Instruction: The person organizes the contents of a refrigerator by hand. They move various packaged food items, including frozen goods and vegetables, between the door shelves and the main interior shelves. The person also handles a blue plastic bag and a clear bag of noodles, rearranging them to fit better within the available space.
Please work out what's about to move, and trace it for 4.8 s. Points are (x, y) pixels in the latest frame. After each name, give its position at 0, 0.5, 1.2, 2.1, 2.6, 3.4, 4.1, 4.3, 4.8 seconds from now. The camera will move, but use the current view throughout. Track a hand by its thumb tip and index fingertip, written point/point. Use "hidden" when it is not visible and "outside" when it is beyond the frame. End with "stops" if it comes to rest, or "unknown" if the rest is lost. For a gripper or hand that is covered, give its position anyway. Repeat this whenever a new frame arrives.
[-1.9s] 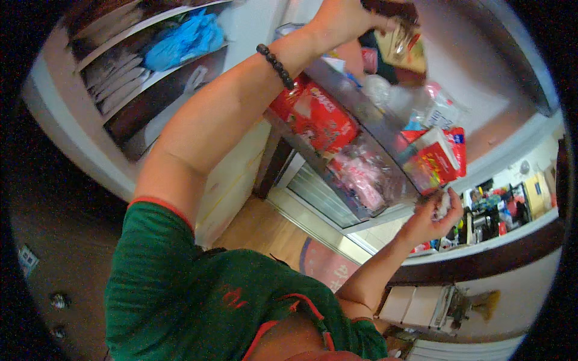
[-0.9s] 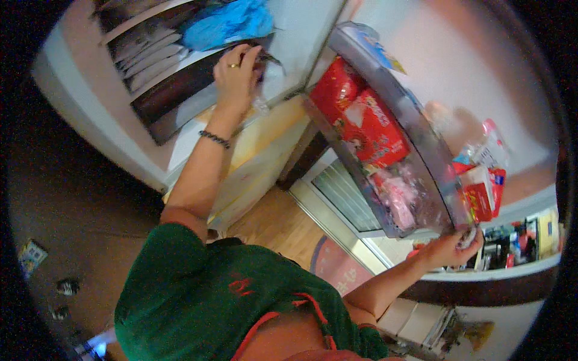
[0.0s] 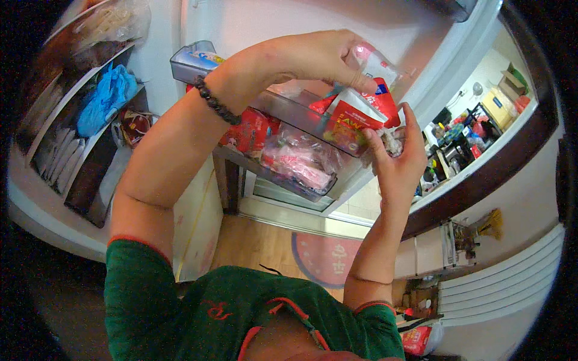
red seasoning pouch bunched with a clear pink-topped pouch: (375, 92) (364, 82) (122, 160) (119, 162) (151, 150) (156, 150) (185, 147) (197, 142) (189, 134)
small red sachets with yellow lettering: (352, 125) (357, 110) (142, 167) (137, 155) (175, 145) (199, 135) hidden hidden hidden
crumpled whitish-pink cleaning cloth: (391, 141) (394, 114) (217, 165) (199, 229) (193, 261) stops
left hand: (369, 96)/(371, 64) (354, 111)/(358, 67) (137, 166)/(116, 155) (130, 163)/(121, 154) (161, 154)/(157, 142) (141, 145)/(155, 137) (159, 137)/(181, 131) (166, 132)/(188, 129) (147, 132)/(185, 122)
right hand: (368, 132)/(405, 109) (377, 106)/(392, 83) (198, 171)/(200, 167) (143, 165)/(144, 147) (175, 151)/(178, 143) (195, 133)/(192, 127) (202, 125)/(194, 125) (222, 119)/(211, 122) (198, 149)/(214, 130)

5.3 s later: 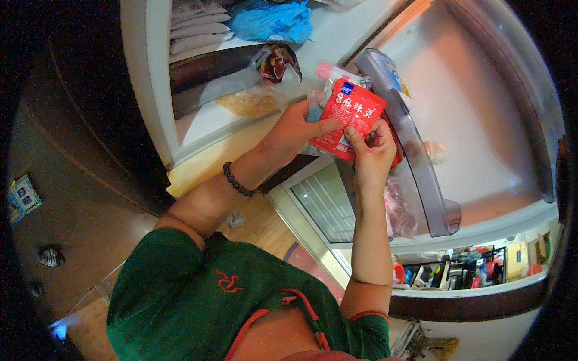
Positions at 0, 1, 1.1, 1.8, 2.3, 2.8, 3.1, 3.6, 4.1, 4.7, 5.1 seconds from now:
red seasoning pouch bunched with a clear pink-topped pouch: (349, 116) (338, 96) (325, 89) (302, 111) (296, 104) (282, 93) (290, 93) (321, 90) (306, 90) (247, 110) (230, 123)
small red sachets with yellow lettering: hidden hidden hidden (332, 102) (342, 108) (354, 107) (353, 108) (337, 110) (305, 115) (242, 117) (207, 120)
left hand: (337, 121)/(336, 103) (316, 99)/(334, 99) (312, 94)/(332, 96) (283, 96)/(314, 92) (277, 91)/(310, 87) (266, 81)/(289, 76) (280, 84)/(292, 82) (332, 115)/(319, 88) (313, 118)/(302, 92) (245, 117)/(232, 92) (233, 121)/(230, 112)
right hand: (345, 127)/(356, 122) (333, 122)/(345, 113) (314, 126)/(324, 112) (339, 117)/(346, 100) (346, 118)/(347, 107) (360, 117)/(360, 109) (358, 118)/(358, 109) (336, 122)/(341, 115) (316, 129)/(334, 106) (245, 128)/(248, 115) (227, 130)/(207, 136)

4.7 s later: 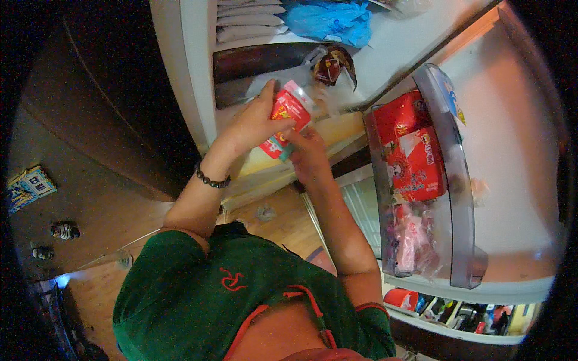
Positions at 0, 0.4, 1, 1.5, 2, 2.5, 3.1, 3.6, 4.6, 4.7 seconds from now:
red seasoning pouch bunched with a clear pink-topped pouch: (289, 110) (270, 121) (269, 115) (271, 120) (277, 120) hidden hidden hidden hidden hidden
small red sachets with yellow lettering: (284, 117) (245, 114) (247, 104) (252, 99) (253, 101) hidden hidden hidden hidden hidden
left hand: (286, 117)/(276, 89) (273, 119)/(271, 109) (259, 129)/(257, 109) (263, 128)/(263, 107) (271, 142)/(274, 125) (264, 205)/(270, 197) (251, 232)/(255, 227) (257, 204)/(261, 184) (253, 193)/(253, 177) (252, 202)/(254, 187)
right hand: (284, 130)/(290, 115) (266, 128)/(245, 130) (270, 115)/(246, 143) (299, 152)/(285, 162) (344, 196)/(332, 195) (334, 204)/(328, 202) (291, 227)/(289, 228) (299, 206)/(298, 205) unknown

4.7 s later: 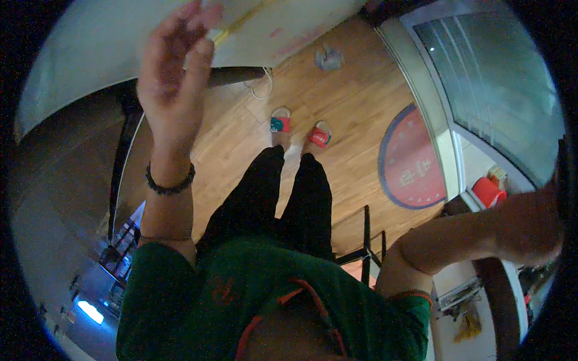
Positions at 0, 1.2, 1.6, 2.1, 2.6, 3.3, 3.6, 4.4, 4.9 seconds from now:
crumpled whitish-pink cleaning cloth: (329, 59) (325, 74) (304, 126) hidden hidden hidden hidden hidden hidden
left hand: (210, 46)/(198, 9) (272, 166)/(274, 157) (291, 126)/(296, 122) unknown
right hand: (546, 158)/(542, 133) (332, 74)/(332, 75) (319, 121)/(321, 114) unknown

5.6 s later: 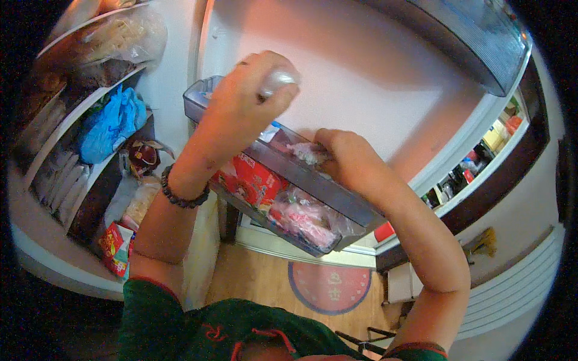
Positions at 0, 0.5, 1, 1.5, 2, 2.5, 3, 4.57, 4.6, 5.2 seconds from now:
crumpled whitish-pink cleaning cloth: (309, 153) (287, 154) (297, 148) (304, 154) (294, 151) (284, 150) (275, 149) (272, 144) (251, 131) (273, 134)
small plastic-wrapped lump of food: (278, 81) (208, 87) (210, 94) (181, 101) (148, 113) (156, 134) (156, 139) hidden hidden hidden
white and blue food packets: (267, 132) (267, 132) (232, 116) (216, 84) (147, 55) (162, 74) (179, 92) stops
left hand: (286, 97)/(282, 79) (217, 103)/(224, 82) (221, 103)/(220, 94) (215, 80)/(215, 75) (157, 67)/(160, 57) (148, 87)/(173, 77) (168, 89)/(183, 89) (176, 83)/(194, 84) (174, 82)/(192, 84) (173, 84)/(188, 86)
right hand: (326, 167)/(318, 156) (318, 167)/(307, 157) (305, 166)/(295, 151) (244, 84)/(259, 80) (314, 164)/(300, 146) (201, 107)/(206, 101) (297, 156)/(273, 153) (281, 162)/(261, 153) (267, 151)/(246, 142) (277, 147)/(272, 138)

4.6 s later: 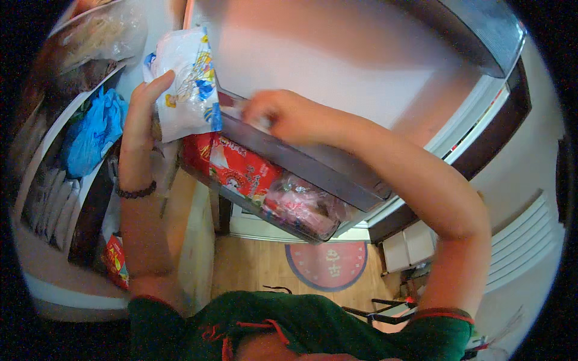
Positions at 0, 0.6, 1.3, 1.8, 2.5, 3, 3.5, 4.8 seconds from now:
crumpled whitish-pink cleaning cloth: (248, 116) (268, 118) (314, 126) (347, 133) (318, 102) (291, 99) (303, 59) (235, 101)
small plastic-wrapped lump of food: hidden hidden (168, 129) (160, 109) hidden hidden (179, 78) (176, 157)
white and blue food packets: (185, 83) (182, 82) (191, 83) (192, 58) (241, 79) (244, 66) (235, 45) (166, 67)
left hand: (170, 73)/(185, 74) (166, 75)/(180, 77) (179, 75)/(187, 76) (184, 57)/(184, 48) (225, 86)/(223, 64) (237, 52)/(226, 51) (186, 24)/(193, 32) (149, 114)/(158, 103)
right hand: (266, 134)/(246, 127) (274, 129)/(268, 122) (233, 107)/(221, 101) (350, 141)/(340, 133) (307, 110)/(308, 94) (298, 75)/(280, 54) (305, 34)/(285, 10) (186, 43)/(191, 47)

